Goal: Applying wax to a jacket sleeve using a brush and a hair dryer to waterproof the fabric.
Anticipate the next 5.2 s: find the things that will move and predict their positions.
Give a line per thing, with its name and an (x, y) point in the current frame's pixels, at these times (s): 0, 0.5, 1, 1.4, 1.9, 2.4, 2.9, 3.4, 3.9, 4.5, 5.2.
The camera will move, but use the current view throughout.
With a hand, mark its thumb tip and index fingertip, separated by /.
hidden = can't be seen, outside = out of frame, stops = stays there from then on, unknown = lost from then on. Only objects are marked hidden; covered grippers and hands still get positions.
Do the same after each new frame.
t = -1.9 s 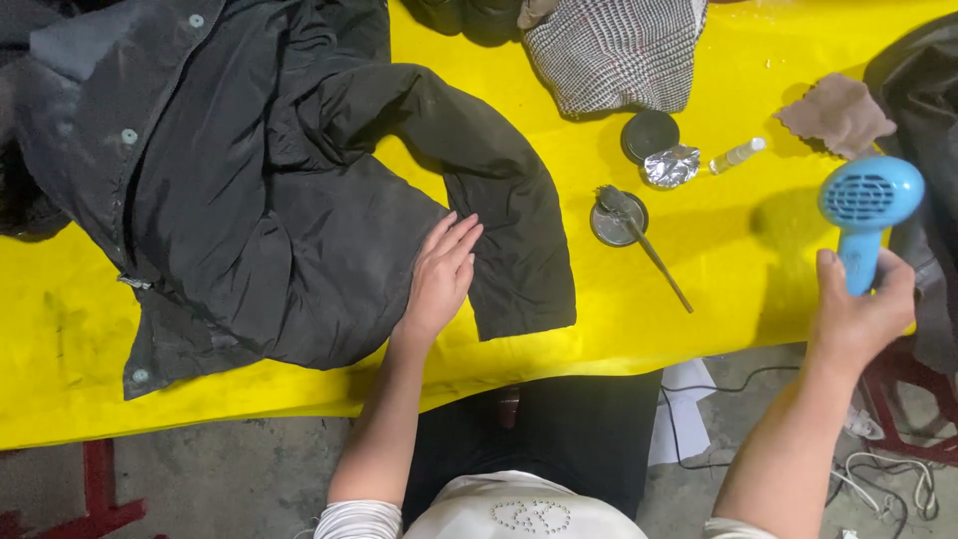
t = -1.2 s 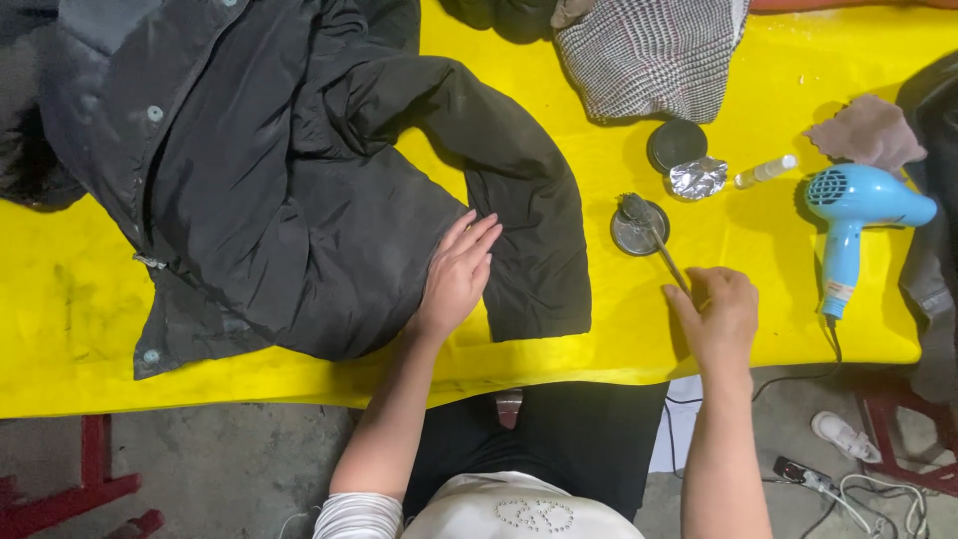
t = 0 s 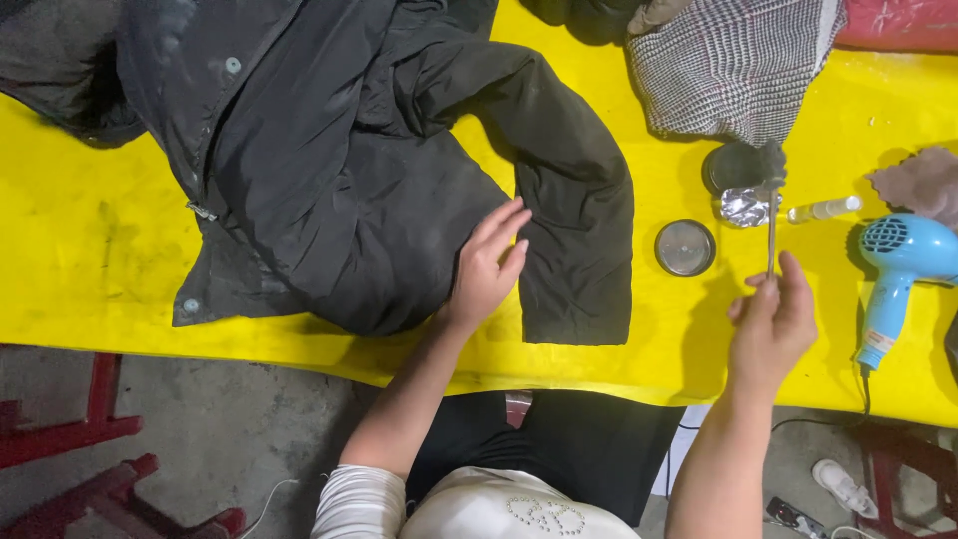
wax brush with gray padded tip: (772, 213) (670, 265) (575, 314) (558, 283) (845, 297) (772, 270) (665, 264) (729, 269) (681, 266) (724, 318) (600, 232)
black jacket: (364, 153) (367, 157) (367, 159) (368, 161) (357, 164) (304, 157) (336, 159) (345, 163) stops
left hand: (529, 240)/(532, 212) (533, 172)/(501, 140) (534, 153)/(518, 137) (520, 102)/(486, 101) (470, 91)/(448, 91) (418, 38)/(407, 32) (465, 77)/(443, 64) (392, 92)/(443, 85) (444, 197)/(383, 155) (541, 95)/(516, 88) (517, 104)/(506, 96)
right hand: (772, 279)/(780, 255) (661, 335)/(655, 303) (577, 359)/(598, 357) (592, 326)/(589, 310) (754, 323)/(750, 313) (679, 326)/(694, 316) (637, 329)/(622, 326) (658, 321)/(663, 338) (634, 304)/(648, 309) (662, 350)/(632, 339) (572, 293)/(554, 281)

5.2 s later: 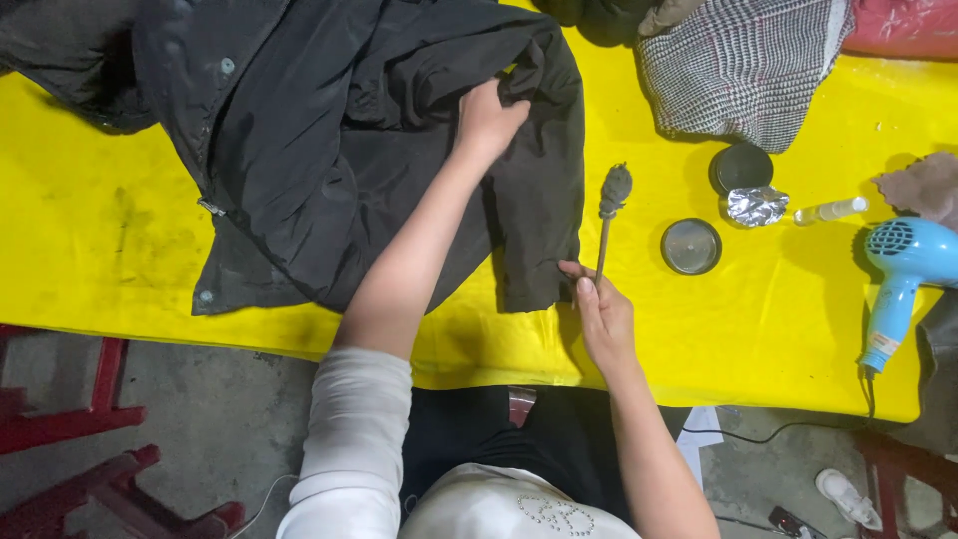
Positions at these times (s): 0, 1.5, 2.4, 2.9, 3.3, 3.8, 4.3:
wax brush with gray padded tip: (606, 223) (570, 191) (579, 262) (571, 273) (576, 271) (605, 245) (603, 286)
left hand: (527, 98)/(516, 91) (540, 324)/(541, 302) (544, 327)/(544, 304) (517, 229)/(529, 207) stops
right hand: (578, 284)/(560, 273) (622, 219)/(608, 211) (624, 291)/(613, 277) (619, 308)/(606, 293) (627, 304)/(616, 289) (643, 279)/(637, 264) (645, 313)/(638, 304)

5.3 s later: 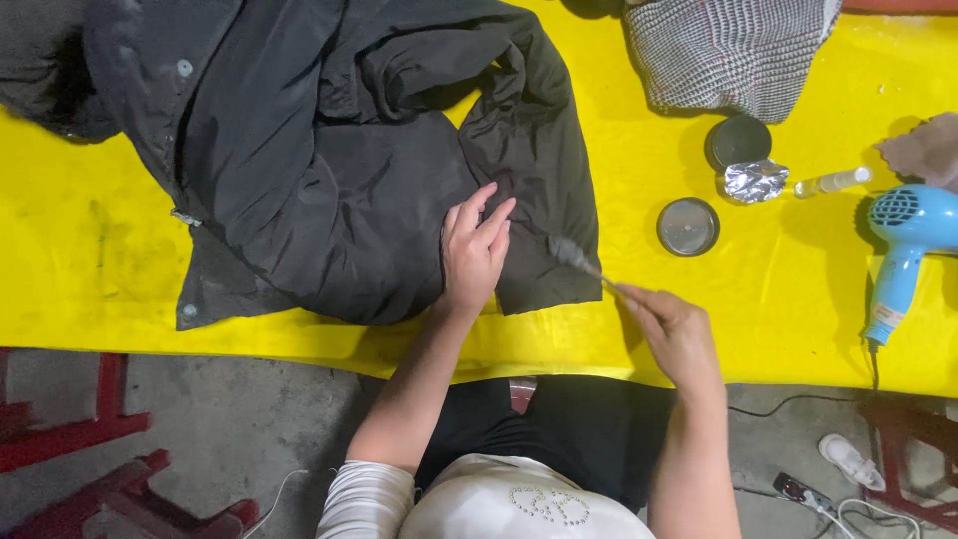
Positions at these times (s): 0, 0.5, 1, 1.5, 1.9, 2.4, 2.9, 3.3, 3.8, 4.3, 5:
wax brush with gray padded tip: (588, 269) (596, 242) (560, 252) (562, 244) (596, 245) (587, 234) (600, 240) (605, 243) (579, 285) (589, 234) (575, 272)
right hand: (625, 304)/(612, 288) (630, 288)/(622, 266) (603, 291)/(591, 271) (607, 284)/(594, 264) (632, 283)/(620, 264) (625, 276)/(618, 259) (639, 282)/(629, 266) (641, 285)/(635, 267) (629, 310)/(613, 297) (637, 268)/(625, 259) (619, 298)/(607, 291)

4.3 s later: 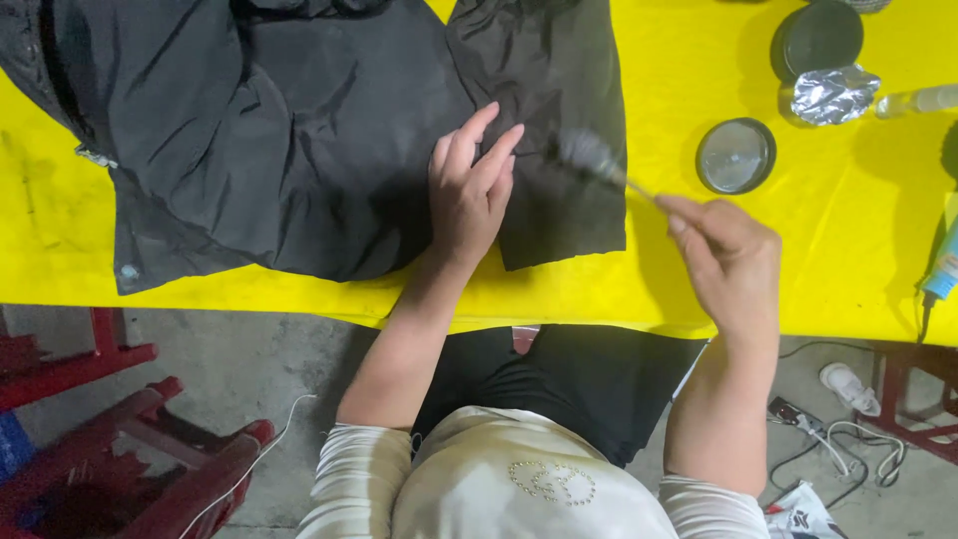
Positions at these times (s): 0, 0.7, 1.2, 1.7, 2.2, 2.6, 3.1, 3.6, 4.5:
wax brush with gray padded tip: (615, 174) (594, 221) (577, 216) (579, 234) (611, 251) (590, 264) (573, 201) (586, 220) (609, 190)
right hand: (673, 218)/(658, 207) (646, 254)/(632, 246) (638, 249)/(624, 238) (642, 264)/(625, 255) (672, 277)/(653, 264) (639, 281)/(621, 271) (637, 236)/(626, 223) (649, 248)/(635, 240) (654, 233)/(641, 219)

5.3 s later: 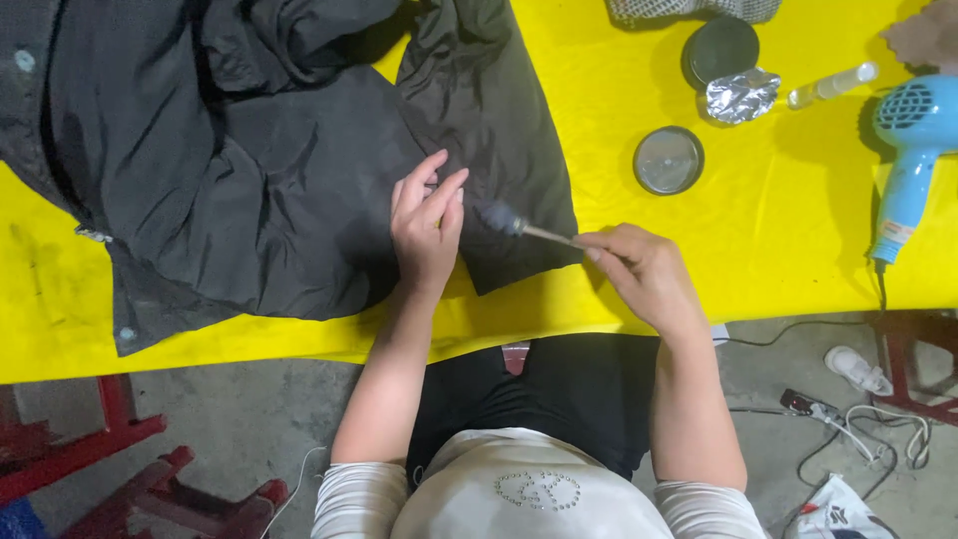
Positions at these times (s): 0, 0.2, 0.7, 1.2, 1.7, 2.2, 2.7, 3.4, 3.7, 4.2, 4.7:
wax brush with gray padded tip: (528, 229) (653, 177) (779, 167) (766, 194) stops
small clear spray bottle: (832, 85) (832, 85) (832, 85) (832, 85) (605, 200) hidden hidden (698, 138) (867, 107) (845, 109) (626, 170)
left hand: (454, 187)/(466, 174) (472, 188)/(484, 175) (514, 235)/(515, 214) (501, 235)/(499, 211) (491, 221)/(493, 196) (476, 191)/(485, 172) (479, 190)/(486, 169) (477, 185)/(483, 172) (480, 183)/(486, 167) (480, 183)/(486, 168) (481, 190)/(487, 170)
right hand: (590, 253)/(572, 244) (681, 236)/(677, 208) (781, 230)/(790, 209) (830, 89)/(924, 54) (602, 222)/(589, 170) (536, 213)/(509, 185) (533, 228)/(499, 203) (697, 148)/(709, 113) (873, 97)/(911, 72) (836, 110)/(885, 71) (624, 188)/(643, 119)

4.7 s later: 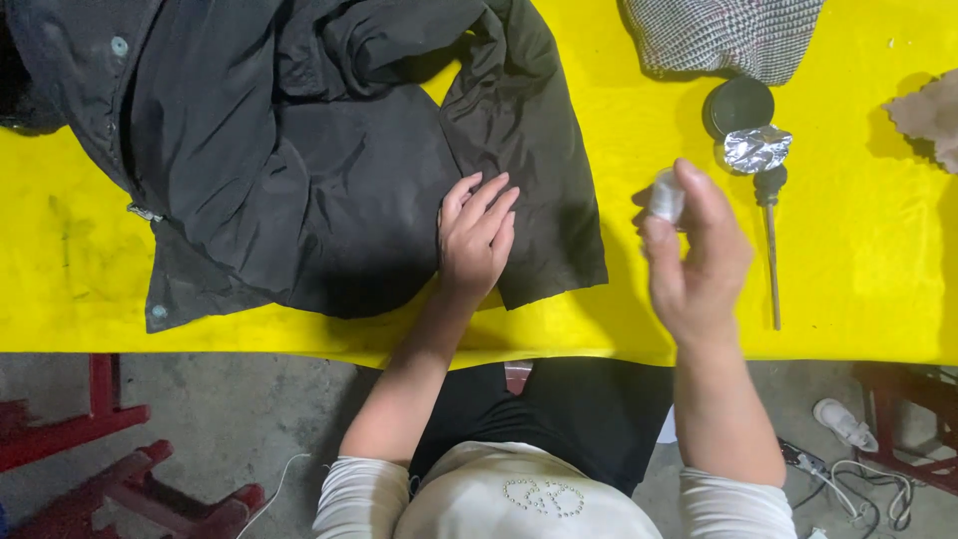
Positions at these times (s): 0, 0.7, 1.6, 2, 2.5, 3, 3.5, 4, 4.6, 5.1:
blue hair dryer: (926, 196) (926, 196) (926, 196) (926, 196) (950, 241) outside (666, 217) (664, 259) outside (949, 206)
small clear spray bottle: (663, 199) (615, 195) (808, 185) (850, 172) stops
right hand: (655, 216)/(680, 156) (604, 208)/(603, 161) (802, 182)/(845, 155) (831, 172)/(885, 153) (947, 302)/outside (943, 318)/outside (679, 259)/(680, 236) (685, 316)/(683, 268) (949, 282)/outside (893, 244)/(953, 240)

